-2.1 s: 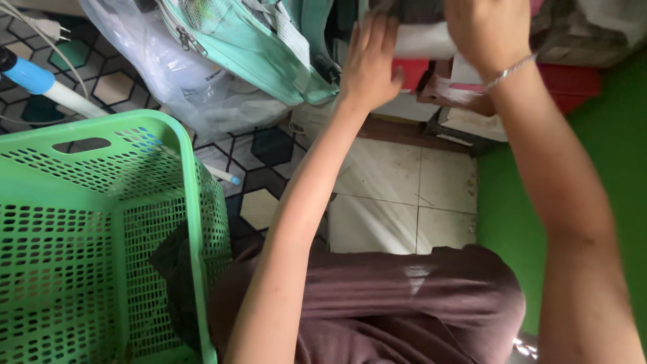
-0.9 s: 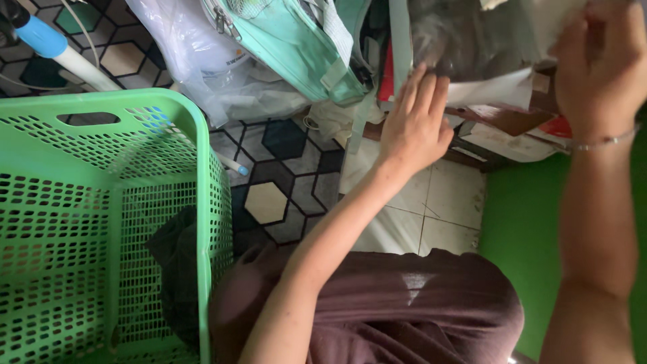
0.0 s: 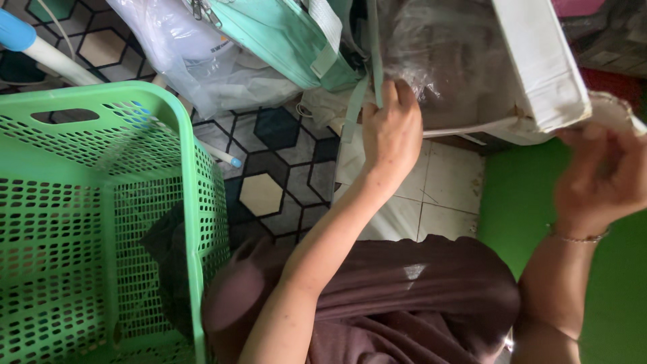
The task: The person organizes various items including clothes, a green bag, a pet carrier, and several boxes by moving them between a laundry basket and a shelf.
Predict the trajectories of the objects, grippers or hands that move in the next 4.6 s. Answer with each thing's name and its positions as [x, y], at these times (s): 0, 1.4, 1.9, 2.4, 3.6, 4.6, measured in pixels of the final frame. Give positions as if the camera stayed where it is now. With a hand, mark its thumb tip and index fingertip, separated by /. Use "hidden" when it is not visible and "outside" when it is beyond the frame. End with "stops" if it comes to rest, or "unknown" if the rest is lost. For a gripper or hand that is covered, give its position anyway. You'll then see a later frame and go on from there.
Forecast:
white cardboard shoebox: [477, 66] [463, 68] [453, 71] [451, 78] [459, 82] [462, 81]
left hand: [404, 106]/[397, 80] [424, 121]/[427, 92] [417, 121]/[410, 96] [412, 81]/[401, 79] [389, 67]/[403, 47] [414, 123]/[459, 89]
right hand: [602, 127]/[600, 124] [607, 128]/[596, 123] [407, 180]/[421, 169] [524, 148]/[551, 152] [532, 135]/[601, 140] [530, 123]/[577, 119]

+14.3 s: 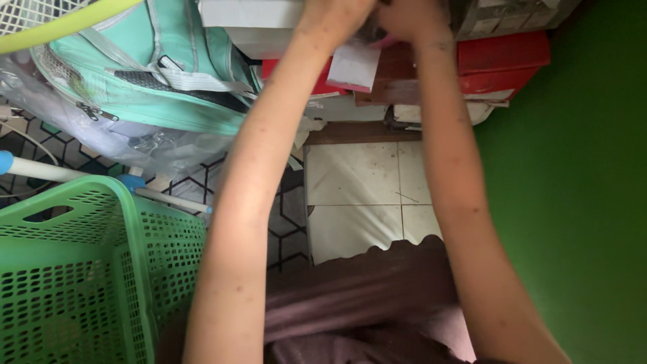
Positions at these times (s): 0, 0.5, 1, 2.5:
clear plastic bag with pink contents: hidden [412, 10] [388, 20] [388, 54]

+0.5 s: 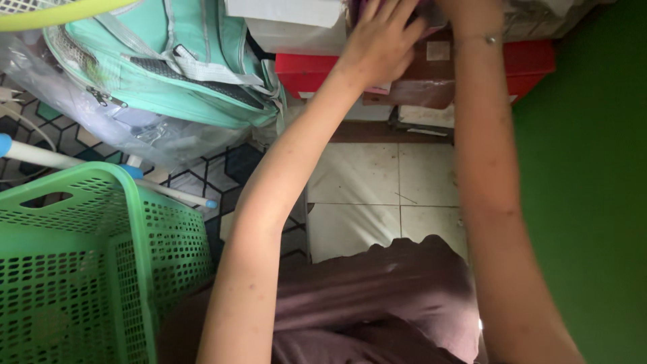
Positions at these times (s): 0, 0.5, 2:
clear plastic bag with pink contents: [427, 16] [403, 24] [403, 57]

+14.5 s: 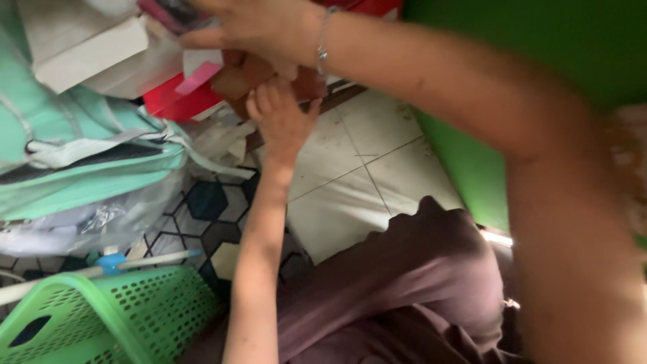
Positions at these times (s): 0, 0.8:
brown cardboard shoebox: [258, 81] [275, 36]
left hand: [316, 100]/[282, 72] [298, 50]/[287, 80]

